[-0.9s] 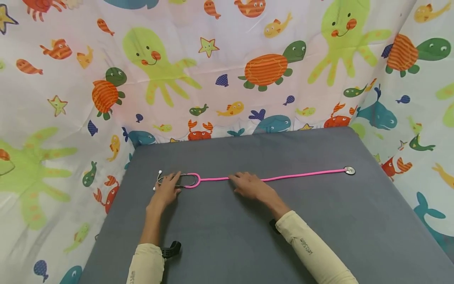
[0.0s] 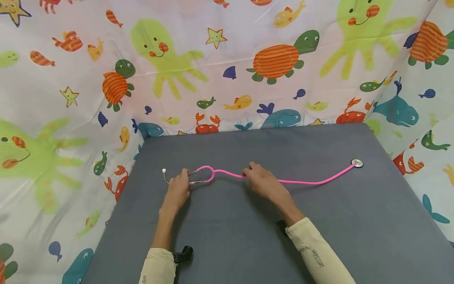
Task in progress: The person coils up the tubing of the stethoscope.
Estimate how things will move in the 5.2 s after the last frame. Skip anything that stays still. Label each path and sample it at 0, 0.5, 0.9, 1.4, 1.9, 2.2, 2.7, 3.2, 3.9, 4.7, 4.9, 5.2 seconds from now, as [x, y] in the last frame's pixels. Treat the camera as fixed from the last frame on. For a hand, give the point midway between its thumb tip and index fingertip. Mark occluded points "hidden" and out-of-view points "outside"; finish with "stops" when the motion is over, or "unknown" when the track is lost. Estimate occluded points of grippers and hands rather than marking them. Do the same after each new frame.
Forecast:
pink stethoscope: [245, 177] [241, 184] [233, 181] [237, 175] [236, 160] [236, 160] [228, 152] [228, 156] [242, 162] [248, 167] stops
left hand: [194, 179] [218, 178] [231, 181] [237, 176] [227, 177] [224, 172] [213, 162] [216, 160] [239, 170] [247, 169] [248, 171] [244, 172]
right hand: [246, 179] [239, 188] [232, 175] [236, 168] [254, 159] [265, 163] [263, 179] [250, 196] [245, 176] [250, 163] [249, 165] [253, 160]

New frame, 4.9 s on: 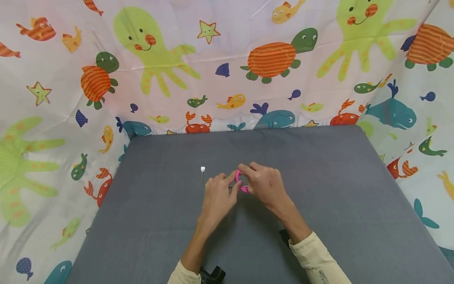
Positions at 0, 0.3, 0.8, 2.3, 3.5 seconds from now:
pink stethoscope: [242, 182] [245, 181] [238, 170] [235, 168] [242, 164]
left hand: [242, 177] [237, 177] [227, 169] [228, 163] [235, 167]
right hand: [243, 170] [247, 165] [264, 167] [234, 200] [242, 177]

